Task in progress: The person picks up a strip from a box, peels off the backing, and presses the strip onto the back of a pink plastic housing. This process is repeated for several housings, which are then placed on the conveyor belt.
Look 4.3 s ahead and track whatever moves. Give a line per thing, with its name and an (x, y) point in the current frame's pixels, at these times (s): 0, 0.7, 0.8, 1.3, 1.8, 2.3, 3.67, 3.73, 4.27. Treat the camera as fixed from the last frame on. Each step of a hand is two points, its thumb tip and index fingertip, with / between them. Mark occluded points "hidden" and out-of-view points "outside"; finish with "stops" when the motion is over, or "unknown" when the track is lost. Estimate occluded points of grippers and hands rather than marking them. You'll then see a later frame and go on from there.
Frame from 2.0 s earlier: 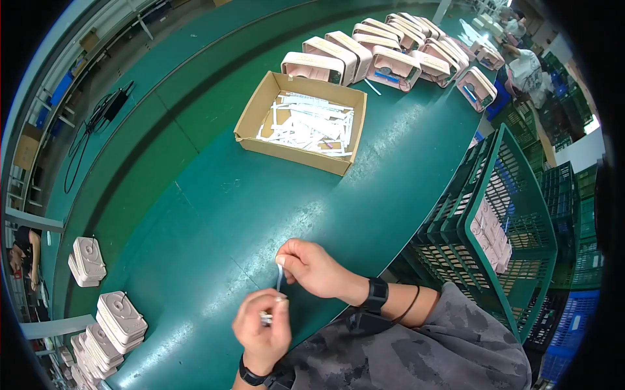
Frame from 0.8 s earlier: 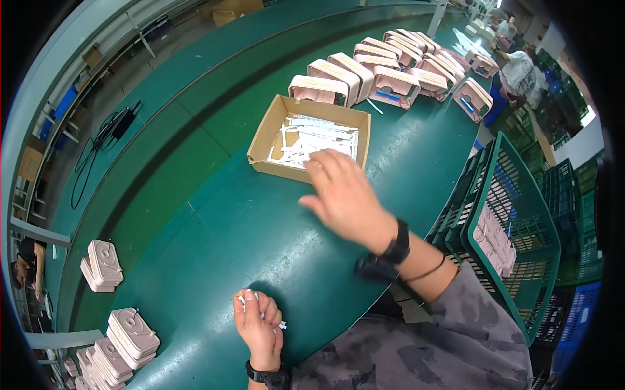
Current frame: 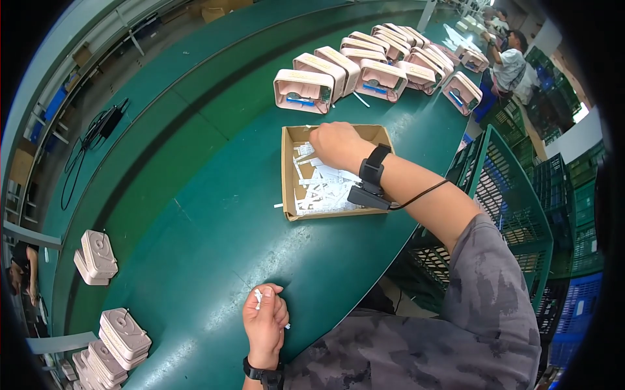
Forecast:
bunch of white strips: (262, 302) (245, 305) (243, 312) (226, 329) (229, 330) (232, 339) (241, 347) (242, 350) (206, 358)
wide white label strip: hidden (274, 277) (266, 288) (263, 303) (258, 323) (254, 327) (245, 323) (245, 325) (187, 356)
left hand: (266, 287)/(277, 291) (267, 288)/(256, 270) (264, 298)/(253, 280) (207, 310)/(220, 310) (238, 317)/(242, 310) (244, 318)/(242, 319) (249, 322)/(241, 321) (248, 323)/(239, 323) (190, 343)/(200, 342)
right hand: (316, 153)/(325, 148) (276, 292)/(291, 291) (262, 298)/(278, 300) (258, 311)/(272, 312) (255, 328)/(268, 322) (246, 312)/(248, 311) (246, 317)/(247, 315) (245, 318)/(247, 316) (243, 273)/(248, 278)

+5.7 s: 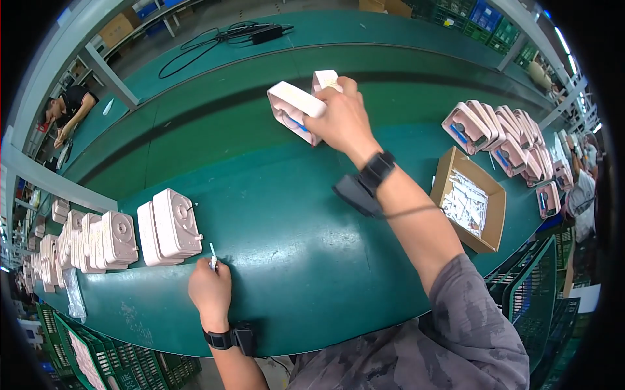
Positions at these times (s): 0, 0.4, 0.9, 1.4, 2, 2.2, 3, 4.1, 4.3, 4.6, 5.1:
cardboard box of strips: (468, 200) (468, 200) (468, 200) (468, 200) (417, 175) (387, 172) (381, 175) stops
bunch of white strips: (213, 262) (240, 282) (296, 285) (204, 305) (315, 296) (315, 296) (336, 295) (356, 285) (349, 287) (356, 289) (360, 293)
pink plastic housing: (327, 86) (348, 210) (395, 233) (406, 282) stops
pink plastic housing: (296, 111) (304, 233) (314, 256) (246, 283) stops
thin backing strip: hidden (262, 275) (305, 273) (231, 290) (341, 286) (341, 289) (369, 286) (375, 271) (373, 271) (377, 275) (379, 276)
left hand: (215, 262)/(210, 268) (253, 272)/(256, 276) (299, 274)/(296, 275) (219, 286)/(218, 289) (332, 289)/(334, 289) (331, 291)/(336, 290) (361, 283)/(362, 279) (373, 275)/(370, 271) (370, 277)/(367, 273) (375, 280)/(374, 275) (369, 284)/(372, 276)
right hand: (309, 122)/(320, 99) (346, 264)/(340, 241) (377, 284)/(372, 269) (415, 267)/(415, 249) (375, 209)/(369, 204) (356, 223)/(351, 216) (387, 308)/(390, 297) (387, 271)/(389, 268) (388, 272)/(389, 270) stops

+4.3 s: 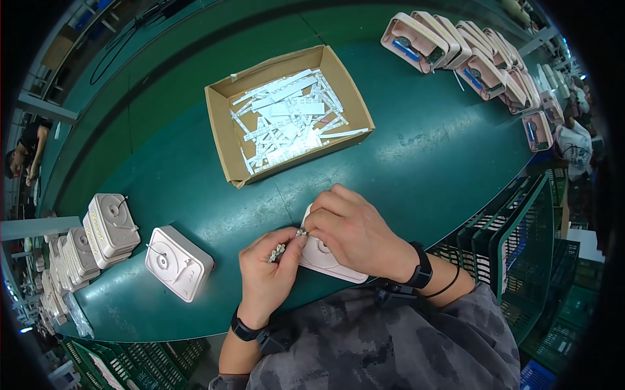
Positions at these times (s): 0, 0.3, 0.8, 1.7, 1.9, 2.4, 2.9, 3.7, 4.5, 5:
bunch of white strips: (276, 253) (281, 256) (286, 261) (297, 261) (298, 260) (295, 256) (167, 277) (270, 277) (226, 259) (254, 267)
pink plastic housing: (332, 249) (332, 249) (332, 249) (332, 249) (332, 249) (330, 248) (441, 181) (446, 174) stops
pink plastic housing: (179, 263) (179, 263) (179, 263) (179, 263) (179, 263) (179, 263) (186, 258) (281, 244) (280, 249) (280, 252)
thin backing strip: (300, 233) (305, 236) (309, 234) (313, 232) (314, 231) (307, 236) (357, 196) (443, 120) stops
thin backing strip: hidden hidden hidden hidden hidden hidden hidden (282, 258) (232, 238) (258, 247)
left hand: (300, 239)/(297, 234) (304, 243)/(301, 237) (298, 248)/(299, 239) (291, 255)/(303, 238) (292, 254)/(305, 235) (292, 246)/(297, 232) (170, 259)/(166, 258) (298, 276)/(293, 257) (240, 240)/(240, 238) (263, 250)/(259, 245)
right hand: (316, 232)/(317, 230) (318, 234)/(319, 233) (319, 236)/(322, 232) (316, 242)/(316, 233) (317, 240)/(318, 233) (321, 240)/(323, 235) (440, 164)/(442, 153) (305, 249)/(302, 243) (268, 238)/(270, 229) (274, 246)/(274, 239)

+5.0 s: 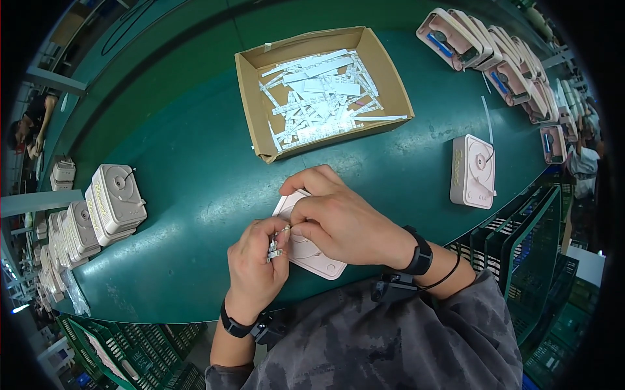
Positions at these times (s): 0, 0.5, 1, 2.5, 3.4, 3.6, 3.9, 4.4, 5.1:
bunch of white strips: (273, 250) (258, 253) (275, 253) hidden (259, 267) (292, 268) (299, 269) (287, 260) (296, 243)
pink plastic housing: (311, 236) (311, 236) (311, 236) (342, 220) (459, 152) stops
pink plastic housing: (120, 197) (120, 197) (120, 197) (118, 198) (333, 229) (338, 234) stops
thin backing strip: (287, 229) (278, 229) (287, 230) (301, 198) (451, 102) stops
thin backing strip: hidden hidden hidden hidden hidden hidden (308, 267) (318, 244) (323, 224)
left hand: (284, 232)/(281, 227) (274, 235)/(274, 230) (270, 243)/(279, 227) (137, 213)/(113, 214) (292, 263)/(274, 248) (327, 273)/(314, 256) (336, 274)/(326, 255) (311, 250)/(312, 241) (314, 227)/(314, 224)
right hand: (298, 228)/(298, 221) (300, 230)/(297, 222) (304, 233)/(293, 223) (346, 249)/(351, 205) (361, 217)/(362, 203) (321, 254)/(315, 243) (324, 261)/(323, 255) (368, 230)/(372, 221) (337, 227)/(343, 222)

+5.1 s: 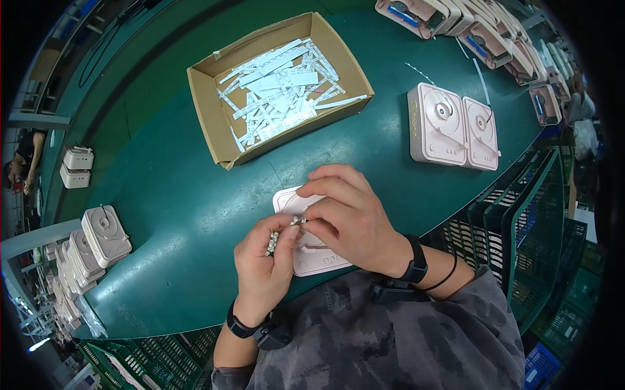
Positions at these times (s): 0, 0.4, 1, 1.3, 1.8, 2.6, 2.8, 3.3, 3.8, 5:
bunch of white strips: (271, 244) (285, 243) (286, 243) (297, 246) (296, 252) (290, 246) (290, 245) (302, 244) (307, 239) (121, 144)
pink plastic housing: (75, 176) (75, 176) (75, 176) (75, 176) (75, 176) (75, 176) (75, 176) (75, 176) (75, 176) (104, 108)
thin backing strip: (296, 221) (299, 220) (304, 224) (303, 225) (308, 225) (306, 221) (306, 221) (308, 222) (312, 219) hidden
left hand: (288, 226)/(288, 223) (299, 232)/(295, 221) (291, 240)/(300, 223) (286, 245)/(302, 220) (304, 234)/(307, 221) (291, 235)/(301, 219) (293, 234)/(302, 219) (291, 244)/(307, 216) (294, 235)/(308, 211) (99, 110)/(108, 125)
right hand: (311, 223)/(315, 217) (313, 223)/(318, 219) (319, 226)/(315, 216) (320, 231)/(314, 216) (324, 218)/(325, 216) (320, 214)/(323, 210) (320, 216)/(322, 210) (322, 219)/(321, 213) (322, 219)/(320, 208) outside

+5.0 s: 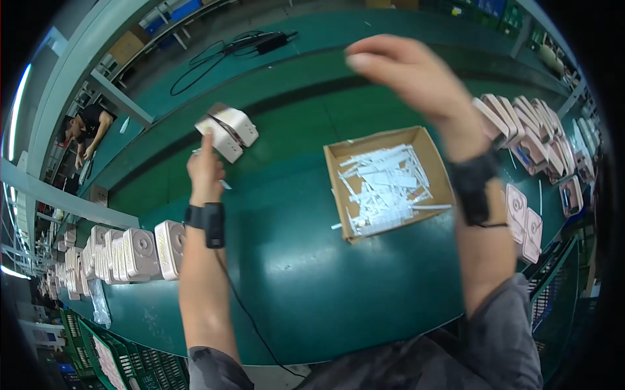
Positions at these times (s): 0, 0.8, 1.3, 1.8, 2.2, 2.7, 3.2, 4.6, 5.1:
bunch of white strips: (217, 177) (252, 328) (306, 329) (360, 328) (324, 327) (348, 309) (341, 289) (369, 300) (373, 301)
pink plastic housing: (237, 124) (262, 215) (388, 278) (401, 281) (401, 281) (401, 281) (410, 302) stops
pink plastic housing: (219, 138) (249, 269) (251, 286) stops
thin backing strip: hidden hidden hidden (361, 319) (392, 299) (369, 288) (363, 273) (382, 285) hidden
left hand: (204, 134)/(208, 153) (227, 289)/(235, 303) (299, 311)/(305, 297) (366, 331)/(376, 305) (346, 330)/(352, 315) (367, 296)/(366, 289) (359, 274)/(356, 271) (369, 294)/(380, 284) (369, 296)/(381, 286)
right hand: (356, 72)/(352, 64) (296, 244)/(297, 206) (384, 320)/(381, 307) (373, 318)/(371, 310) (405, 289)/(408, 288) (390, 276)/(397, 268) (385, 276)/(386, 269) (394, 289)/(394, 284) (393, 289)/(394, 286)

